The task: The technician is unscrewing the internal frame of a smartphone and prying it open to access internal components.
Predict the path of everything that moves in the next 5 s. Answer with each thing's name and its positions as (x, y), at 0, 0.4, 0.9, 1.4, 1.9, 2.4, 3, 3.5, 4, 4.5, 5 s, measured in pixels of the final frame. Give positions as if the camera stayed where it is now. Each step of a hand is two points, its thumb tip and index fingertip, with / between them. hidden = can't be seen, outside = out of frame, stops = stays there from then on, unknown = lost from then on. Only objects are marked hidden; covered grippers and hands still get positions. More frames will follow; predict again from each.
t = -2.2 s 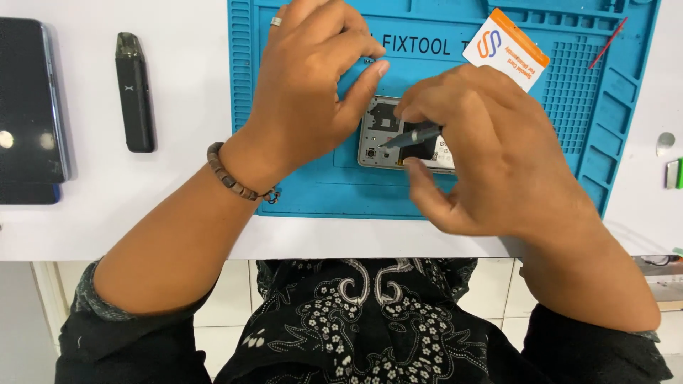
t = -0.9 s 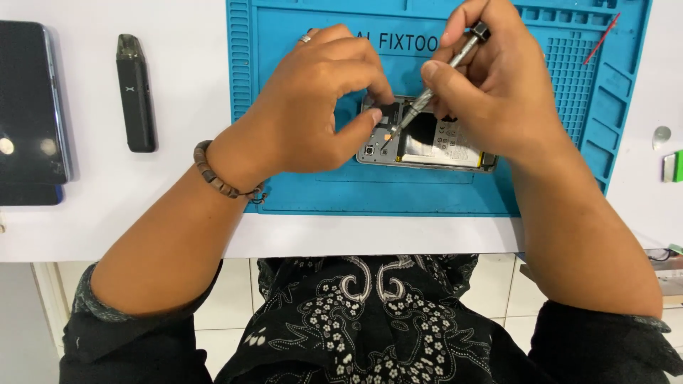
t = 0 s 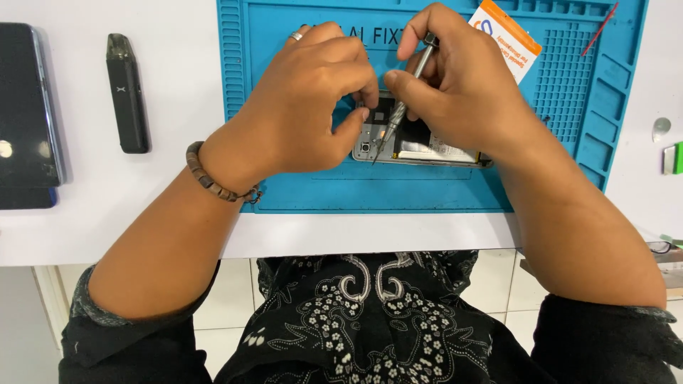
silver precision screwdriver: (406, 98) (457, 76) (443, 114) (438, 125) (433, 137) (427, 150) (459, 106) (420, 113) (436, 96) (506, 53) (585, 73)
left hand: (357, 109)/(364, 108) (376, 135)/(357, 143) (361, 117)/(358, 141) (369, 33)/(371, 44) (368, 43)/(378, 37) (378, 65)/(377, 63) (377, 146)/(386, 132) (370, 126)/(383, 109) (381, 139)/(391, 125) (393, 64)/(384, 81) (402, 107)/(404, 67)
right hand: (393, 76)/(404, 55) (455, 39)/(472, 23) (427, 97)/(455, 86) (390, 154)/(431, 157) (440, 168)/(420, 151) (385, 175)/(436, 133) (440, 103)/(468, 78) (412, 108)/(414, 74) (431, 87)/(441, 50) (529, 16)/(526, 36) (568, 62)/(615, 54)

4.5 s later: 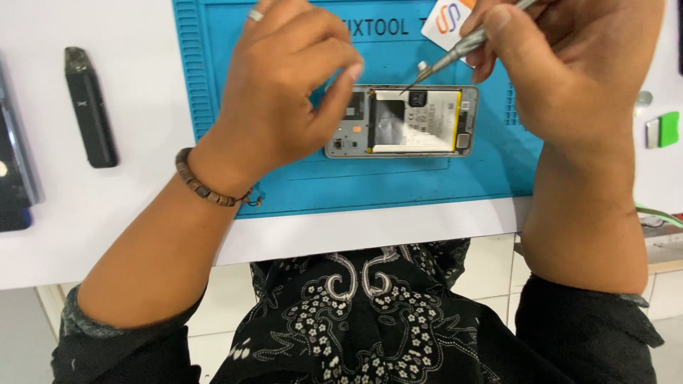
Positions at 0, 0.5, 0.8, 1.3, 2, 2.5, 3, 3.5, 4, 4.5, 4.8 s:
silver precision screwdriver: (470, 43) (553, 57) (539, 75) (472, 68) (481, 76) (489, 72) (496, 58) (509, 51) (494, 72) (496, 79) (497, 84)
opened smartphone with exposed battery: (400, 122) (400, 122) (404, 123) (361, 128) stops
left hand: (354, 62)/(347, 80) (371, 105)/(368, 63) (376, 165)/(397, 93) (338, 169)/(345, 94) (370, 138)/(357, 56) (368, 114)/(352, 57) (402, 117)/(402, 84) (353, 37)/(341, 47) (328, 49)/(334, 37) (351, 38)/(348, 31) (363, 42)/(357, 35)
right hand: (489, 3)/(488, 23) (535, 47)/(580, 35) (493, 67)/(558, 60) (425, 72)/(482, 53) (491, 97)/(486, 67) (439, 77)/(498, 53) (478, 46)/(521, 33) (494, 41)/(526, 26) (465, 63)/(518, 52) (463, 90)/(500, 96) (452, 106)/(506, 77)

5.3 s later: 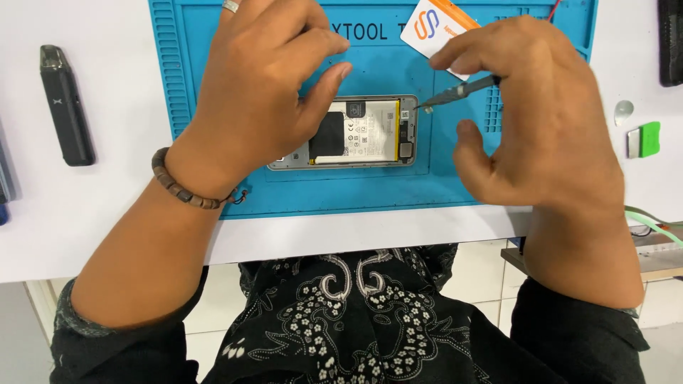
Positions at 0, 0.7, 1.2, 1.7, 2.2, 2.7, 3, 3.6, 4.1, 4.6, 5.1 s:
silver precision screwdriver: (459, 93) (482, 77) (455, 62) (451, 67) (461, 62) (461, 63) (455, 66) (461, 89) (431, 118) (455, 106) (470, 90)
left hand: (347, 58)/(337, 50) (378, 105)/(370, 82) (381, 110)/(377, 94) (381, 114)/(376, 95) (399, 122)/(401, 103) (393, 110)/(396, 113) (375, 79)/(364, 98) (308, 31)/(295, 49) (320, 26)/(309, 29) (342, 48)/(330, 48) (398, 134)/(388, 115)
right hand: (470, 123)/(465, 69) (456, 61)/(510, 48) (448, 51)/(470, 25) (460, 59)/(461, 25) (457, 72)/(480, 28) (458, 66)/(497, 33) (448, 61)/(497, 37) (446, 82)/(479, 67) (455, 107)/(455, 102) (415, 121)/(462, 92) (451, 73)/(491, 64)

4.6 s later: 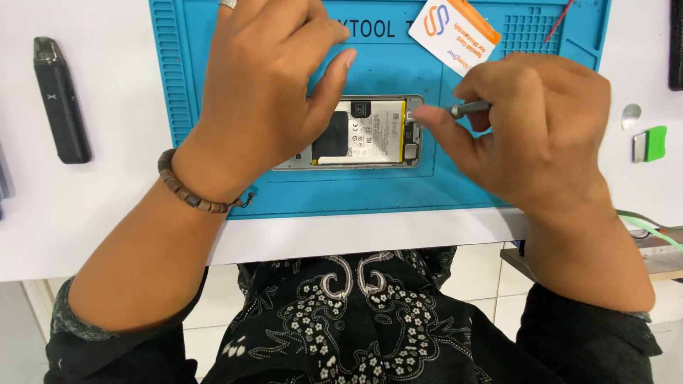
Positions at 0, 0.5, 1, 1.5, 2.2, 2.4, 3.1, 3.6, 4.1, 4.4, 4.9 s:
silver precision screwdriver: (464, 109) (479, 91) (478, 85) (471, 98) (461, 119) (464, 110) (453, 83) (465, 83) (451, 84) (472, 73) (478, 84)
left hand: (349, 45)/(336, 45) (403, 135)/(394, 115) (328, 31)/(321, 49) (320, 28)/(317, 35) (351, 50)/(348, 43) (362, 63)/(356, 61) (386, 128)/(393, 105) (403, 136)/(408, 119) (396, 130)/(401, 118) (408, 129)/(398, 123) (404, 109)/(401, 133)
right hand: (422, 123)/(472, 95) (460, 73)/(503, 65) (465, 79)/(498, 59) (430, 123)/(475, 130) (443, 118)/(473, 101) (454, 123)/(471, 88) (450, 65)/(464, 41) (459, 64)/(474, 36) (450, 62)/(464, 40) (471, 46)/(486, 19) (478, 66)/(498, 39)

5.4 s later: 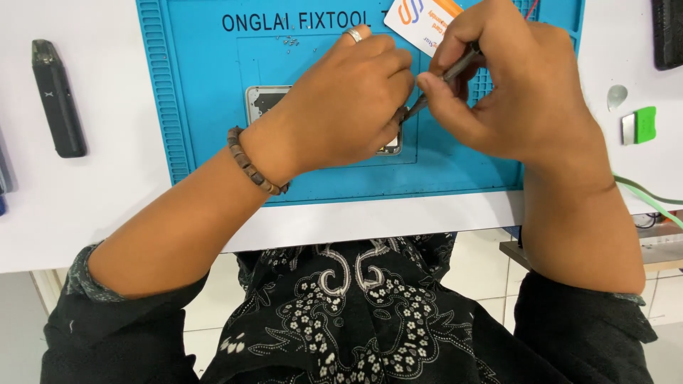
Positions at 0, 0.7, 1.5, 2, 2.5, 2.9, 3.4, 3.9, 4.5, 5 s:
silver precision screwdriver: (440, 83) (403, 129) (423, 118) (435, 119) (459, 94) (433, 85) (441, 75) (443, 112) (427, 147) (411, 152)
left hand: (398, 104)/(385, 107) (279, 38)/(287, 11) (324, 52)/(321, 31) (382, 138)/(381, 106) (396, 134)/(388, 118) (373, 115)/(387, 109) (397, 125)/(389, 123) (302, 19)/(296, 32) (357, 120)/(353, 57) (371, 163)/(389, 96)
right hand: (429, 74)/(453, 60) (418, 125)/(442, 138) (422, 134)/(431, 109) (421, 117)/(450, 109) (438, 84)/(478, 72) (426, 74)/(443, 45) (436, 66)/(451, 30) (428, 105)/(452, 86) (396, 153)/(447, 138) (422, 149)/(432, 149)

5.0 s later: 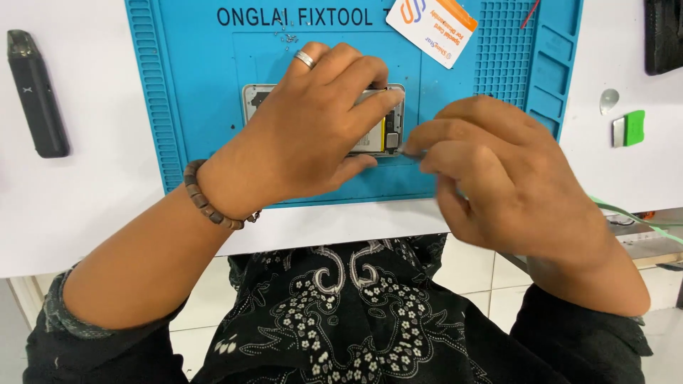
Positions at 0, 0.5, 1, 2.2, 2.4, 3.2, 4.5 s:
silver precision screwdriver: (416, 156) (438, 145) (488, 125) (398, 159) (394, 159) (442, 154) (426, 122)
left hand: (370, 164)/(391, 97) (370, 161)/(392, 98) (380, 103)/(367, 125) (366, 166)/(390, 101) (367, 166)/(386, 104) (390, 162)/(383, 142) (371, 138)/(380, 133)
right hand: (427, 153)/(438, 153) (412, 153)/(453, 123) (474, 107)/(522, 106) (416, 172)/(425, 166) (429, 162)/(425, 167) (419, 147)/(459, 142) (428, 115)/(448, 92)

